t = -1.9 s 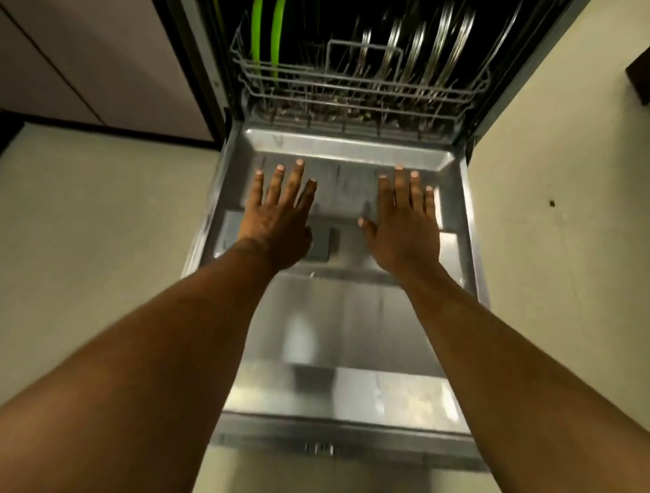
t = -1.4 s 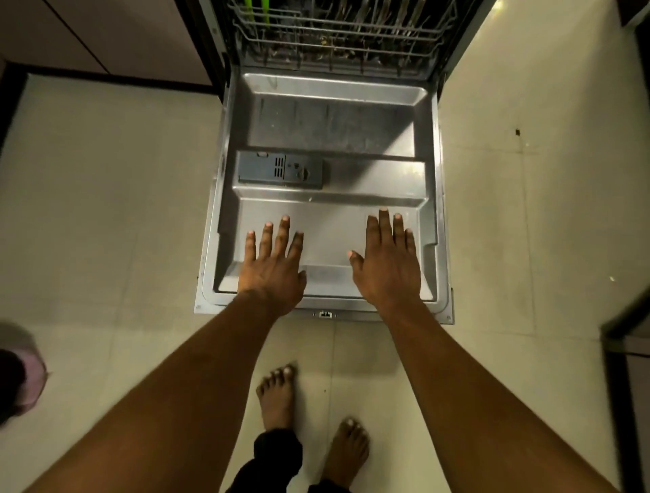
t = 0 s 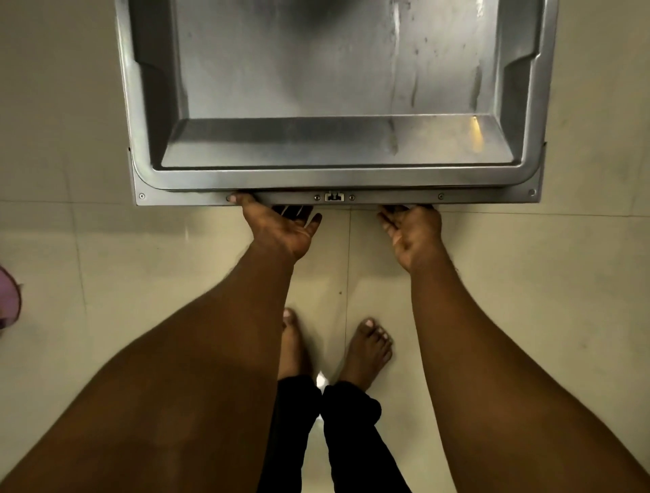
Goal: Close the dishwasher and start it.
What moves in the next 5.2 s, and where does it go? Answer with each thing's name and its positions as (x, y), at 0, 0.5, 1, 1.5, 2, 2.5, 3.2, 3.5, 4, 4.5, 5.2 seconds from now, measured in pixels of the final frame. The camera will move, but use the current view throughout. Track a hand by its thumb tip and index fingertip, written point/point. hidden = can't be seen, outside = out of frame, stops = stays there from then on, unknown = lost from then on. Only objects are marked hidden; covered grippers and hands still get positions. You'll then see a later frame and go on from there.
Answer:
dishwasher door: (335, 81) outside hidden hidden hidden hidden hidden hidden hidden hidden hidden
left hand: (238, 185)/(283, 191) (166, 156)/(256, 168) unknown
right hand: (399, 222)/(398, 198) (454, 205)/(461, 174) unknown

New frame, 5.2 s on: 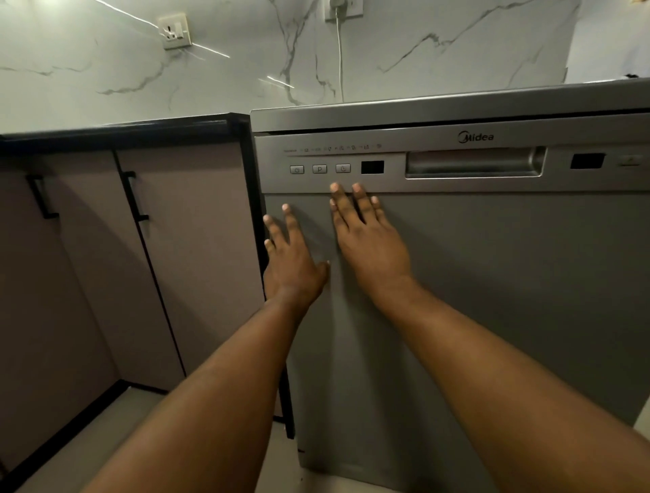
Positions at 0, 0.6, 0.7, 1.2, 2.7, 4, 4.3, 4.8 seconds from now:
left hand: (329, 259)/(284, 203) (334, 242)/(293, 171) (329, 240)/(291, 169) (322, 239)/(296, 168) (314, 243)/(292, 183) (166, 305)/(149, 243) outside unknown
right hand: (350, 241)/(336, 188) (348, 241)/(340, 207) (347, 248)/(339, 217) (342, 240)/(341, 205) (348, 243)/(341, 206) (204, 303)/(238, 240) (33, 132)/(135, 86) unknown

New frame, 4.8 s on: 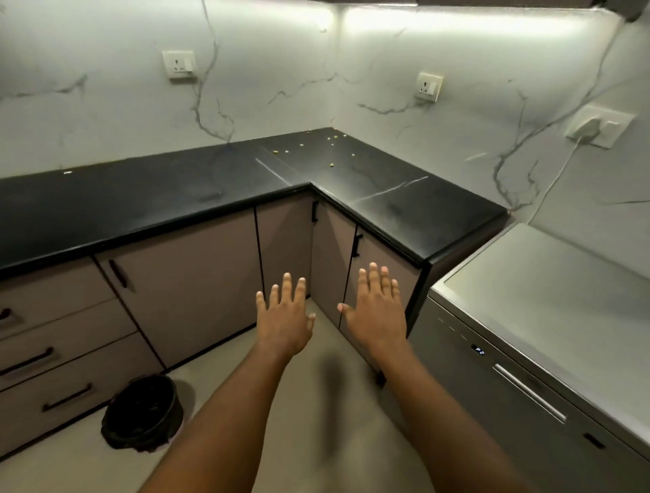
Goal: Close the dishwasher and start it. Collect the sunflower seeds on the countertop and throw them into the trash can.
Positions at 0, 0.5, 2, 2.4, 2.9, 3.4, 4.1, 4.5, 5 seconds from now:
bunch of sunflower seeds: (323, 145) (323, 145) (323, 145) (323, 145) (323, 145) (323, 145) (328, 148) (326, 162) (326, 160)
left hand: (312, 308)/(297, 271) (282, 228)/(272, 198) (294, 152)/(287, 138) (287, 152)/(278, 141) (296, 149)/(285, 144) (315, 144)/(311, 140) (314, 130)/(310, 128) (325, 127)/(322, 123) (323, 131)/(326, 130)
right hand: (337, 297)/(364, 261) (315, 219)/(342, 194) (320, 153)/(334, 144) (318, 160)/(334, 155) (326, 152)/(342, 151) (336, 146)/(345, 145) (342, 132)/(348, 135) (335, 130)/(337, 126) (331, 134)/(328, 134)

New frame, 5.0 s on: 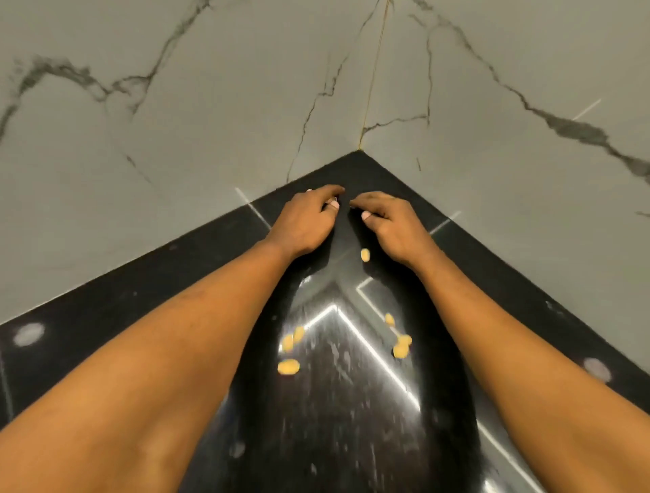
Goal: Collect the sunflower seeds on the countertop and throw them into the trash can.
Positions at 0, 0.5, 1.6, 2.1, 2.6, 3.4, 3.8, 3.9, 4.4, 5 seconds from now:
bunch of sunflower seeds: (345, 310) (338, 337) (328, 391) (325, 397) outside outside outside outside outside outside
left hand: (333, 201)/(341, 187) (326, 342)/(347, 314) (328, 280)/(331, 251) (310, 371)/(329, 353) outside outside outside outside outside outside
right hand: (364, 214)/(351, 203) (343, 370)/(322, 344) (353, 286)/(341, 260) (344, 408)/(316, 366) outside outside outside outside outside outside

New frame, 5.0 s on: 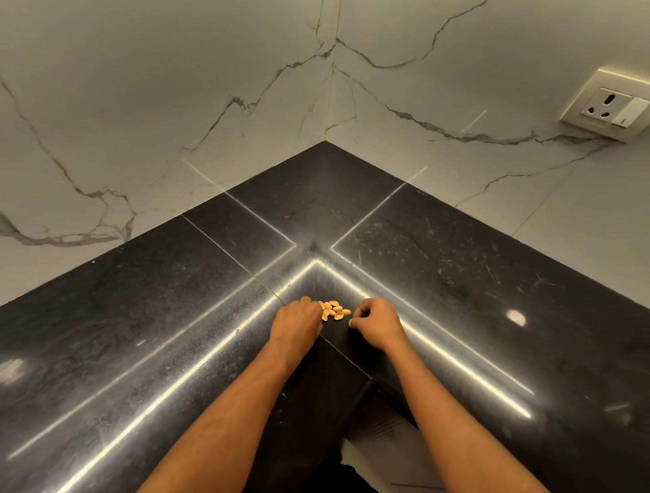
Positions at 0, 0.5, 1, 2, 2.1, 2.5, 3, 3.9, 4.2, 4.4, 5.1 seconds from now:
left hand: (312, 312)/(309, 318) (296, 320)/(310, 320) (324, 313)/(312, 314) (318, 307)/(313, 303) (322, 308)/(316, 300) (314, 307)/(314, 309) (307, 316)/(302, 325) (310, 330)/(309, 338) (309, 332)/(309, 339) (310, 333)/(310, 341) (309, 312)/(325, 318)
right hand: (357, 325)/(356, 320) (352, 319)/(354, 320) (333, 322)/(337, 316) (342, 318)/(352, 307) (339, 318)/(348, 307) (342, 316)/(351, 312) (346, 321)/(350, 326) (333, 331)/(339, 318) (334, 327)/(343, 323) (337, 325)/(345, 322) (358, 302)/(351, 321)

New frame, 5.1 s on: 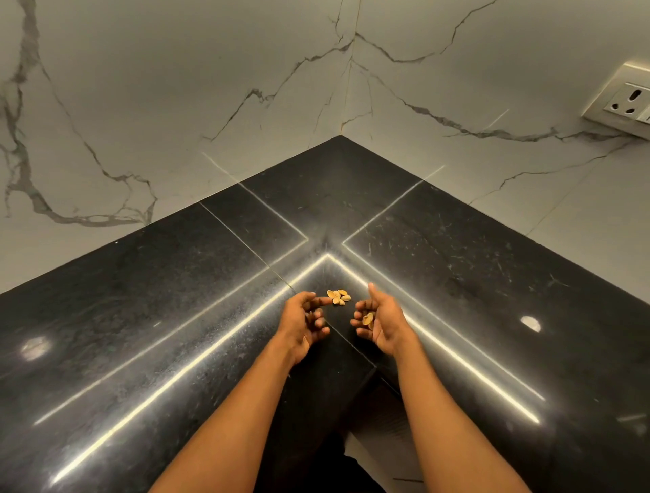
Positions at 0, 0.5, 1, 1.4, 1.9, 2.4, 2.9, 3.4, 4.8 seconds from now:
bunch of sunflower seeds: (340, 299) (336, 294) (342, 293) (339, 294) (341, 294) (342, 291) (357, 304) (340, 294) (329, 317)
left hand: (316, 298)/(331, 304) (327, 289)/(329, 277) (323, 287)/(319, 295) (316, 287)/(329, 285) (334, 294)/(333, 289) (335, 297)/(329, 292) (318, 288)/(308, 296) (310, 269)/(330, 279) (307, 307)/(305, 293)
right hand: (364, 291)/(357, 308) (332, 297)/(346, 298) (354, 295)/(350, 297) (353, 292)/(354, 302) (337, 308)/(350, 301) (346, 306)/(346, 300) (364, 299)/(354, 299) (369, 286)/(366, 300) (351, 291)/(335, 300)

